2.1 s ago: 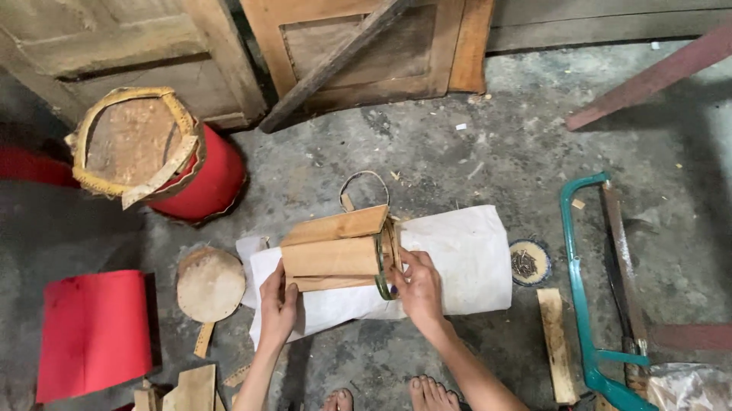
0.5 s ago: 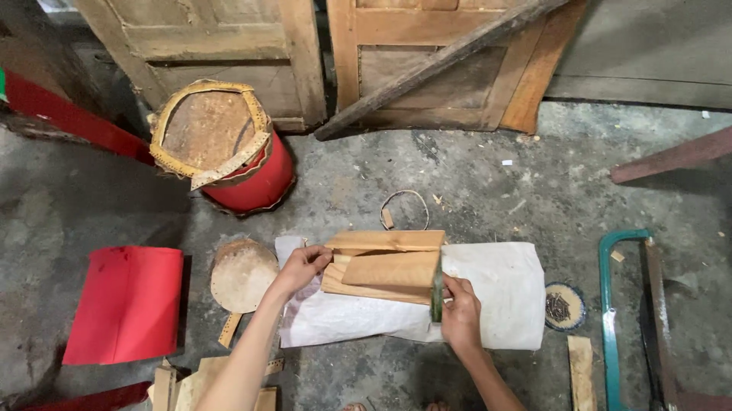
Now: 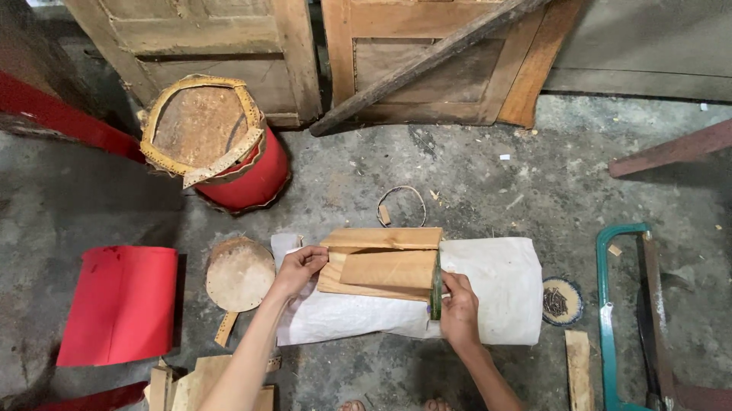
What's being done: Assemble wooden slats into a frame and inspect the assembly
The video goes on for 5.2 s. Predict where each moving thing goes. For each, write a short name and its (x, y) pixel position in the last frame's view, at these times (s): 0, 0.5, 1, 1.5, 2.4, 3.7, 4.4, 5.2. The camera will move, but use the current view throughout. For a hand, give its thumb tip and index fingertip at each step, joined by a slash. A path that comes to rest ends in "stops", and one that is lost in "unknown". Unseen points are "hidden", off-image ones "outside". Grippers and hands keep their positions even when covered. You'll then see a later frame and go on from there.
wooden slat frame with green hoop: (387, 259) (393, 259) (399, 262) (402, 263) (388, 267) (398, 264) stops
light wooden slat with wavy grain: (368, 287) (371, 290) (369, 297) (371, 298) (366, 307) (371, 299) (395, 297) (394, 301)
left hand: (325, 259)/(328, 254) (322, 258)/(327, 255) (313, 265)/(327, 262) (320, 273)/(325, 264) (326, 299)/(322, 285) (300, 286)/(305, 282) (329, 287)/(337, 286) (349, 290)/(350, 282)
right hand: (447, 299)/(434, 270) (431, 290)/(434, 282) (437, 295)/(443, 271) (436, 296)/(442, 269) (434, 293)/(439, 260) (433, 303)/(440, 271) (440, 297)/(436, 278) (433, 292)/(437, 269)

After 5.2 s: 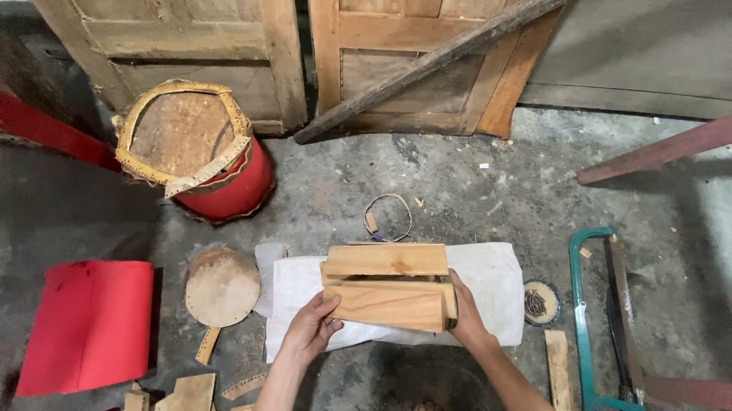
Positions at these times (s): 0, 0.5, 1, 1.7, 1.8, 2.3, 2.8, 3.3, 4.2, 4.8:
left hand: (338, 299)/(338, 291) (335, 301)/(334, 291) (321, 301)/(322, 290) (308, 300)/(315, 289) (311, 301)/(324, 290) (315, 295)/(322, 286) (316, 302)/(320, 295) (313, 315)/(317, 302) stops
right hand: (423, 298)/(426, 275) (451, 297)/(447, 273) (456, 293)/(446, 275) (453, 290)/(444, 273) (453, 291)/(444, 274) (454, 290)/(442, 274) (456, 290)/(444, 275) (461, 287)/(447, 270) (466, 296)/(454, 273) (464, 292)/(450, 273)

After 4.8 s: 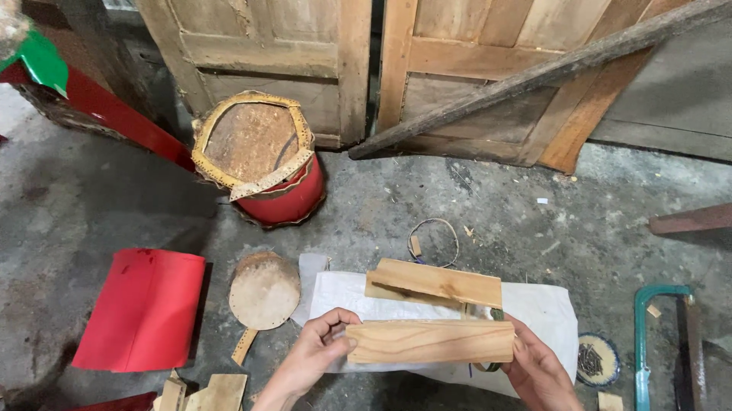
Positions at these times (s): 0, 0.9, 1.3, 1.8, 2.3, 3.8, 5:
wooden slat frame with green hoop: (437, 292) (441, 284) (451, 274) (477, 241) (497, 242) (502, 248) (502, 248)
light wooden slat with wavy grain: (429, 341) (416, 342) (403, 322) (402, 303) (428, 342) (397, 335) (397, 328)
left hand: (356, 342)/(361, 327) (334, 355)/(339, 337) (326, 345)/(328, 328) (331, 333)/(333, 321) (358, 319)/(365, 308) (440, 318)/(435, 315) (426, 348)/(439, 321)
right hand: (514, 340)/(498, 315) (506, 313)/(498, 300) (513, 279)/(508, 272) (529, 217)/(525, 217) (544, 219)/(558, 214) (446, 349)/(441, 342) (494, 406)/(481, 397)

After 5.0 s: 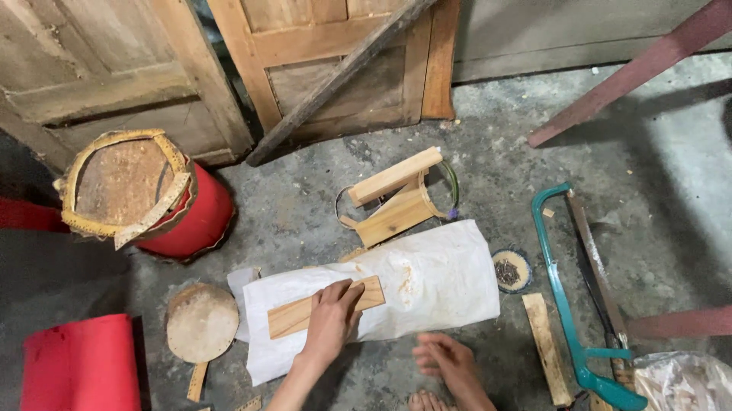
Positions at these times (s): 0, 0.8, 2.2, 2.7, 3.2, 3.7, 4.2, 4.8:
light wooden slat with wavy grain: (326, 307) (361, 377) (355, 291) (374, 275) (382, 264) (404, 276) (419, 152) (400, 161)
thick brownish wooden slat: outside outside (351, 289) (362, 286) (367, 273) (285, 342) hidden hidden
left hand: (358, 314)/(362, 287) outside (353, 326)/(333, 292) (370, 321)/(343, 287) (370, 315)/(351, 284) (296, 341)/(287, 323) (282, 331)/(276, 301) (356, 184)/(358, 194)
right hand: (429, 341)/(420, 338) (384, 355)/(371, 334) (366, 301)/(360, 274) (371, 299)/(365, 271) (370, 297)/(367, 283) (419, 258)/(408, 260) (438, 144)/(435, 149) (413, 152)/(415, 155)

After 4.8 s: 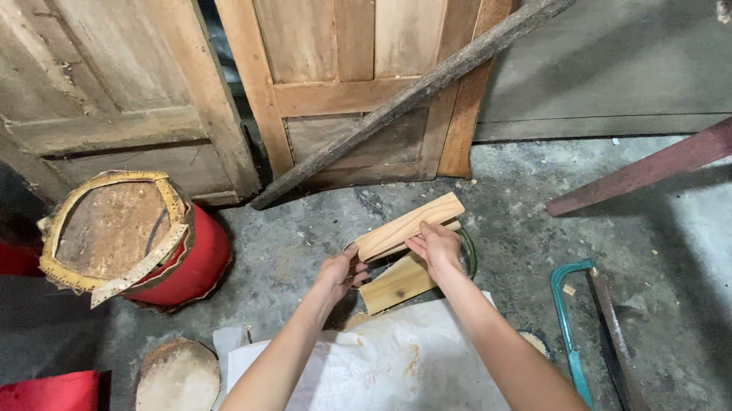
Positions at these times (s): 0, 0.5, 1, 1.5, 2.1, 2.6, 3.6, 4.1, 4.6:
right hand: (421, 221)/(422, 223) (422, 223)/(422, 226) (449, 227)/(447, 234) (454, 207)/(457, 212) (454, 217)/(462, 222) stops

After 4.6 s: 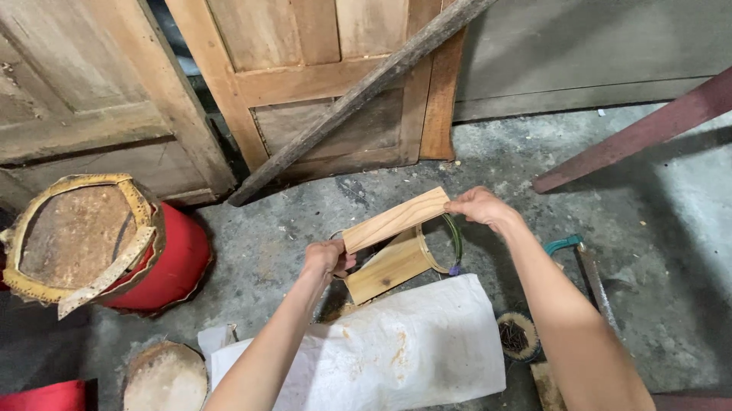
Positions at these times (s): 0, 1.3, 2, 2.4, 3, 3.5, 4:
light wooden slat with wavy grain: (395, 219) (395, 219) (358, 263) (316, 371) (321, 380) stops
left hand: (342, 244)/(343, 243) (349, 243)/(348, 244) (297, 281)/(293, 276) (253, 389)/(250, 382) (277, 410)/(273, 378) (349, 397)/(350, 359) (353, 396)/(350, 358)
right hand: (442, 206)/(450, 211) (445, 206)/(450, 207) (423, 272)/(422, 273) (376, 371)/(380, 377) (385, 381)/(390, 383) (384, 386)/(390, 383) (474, 391)/(471, 380)

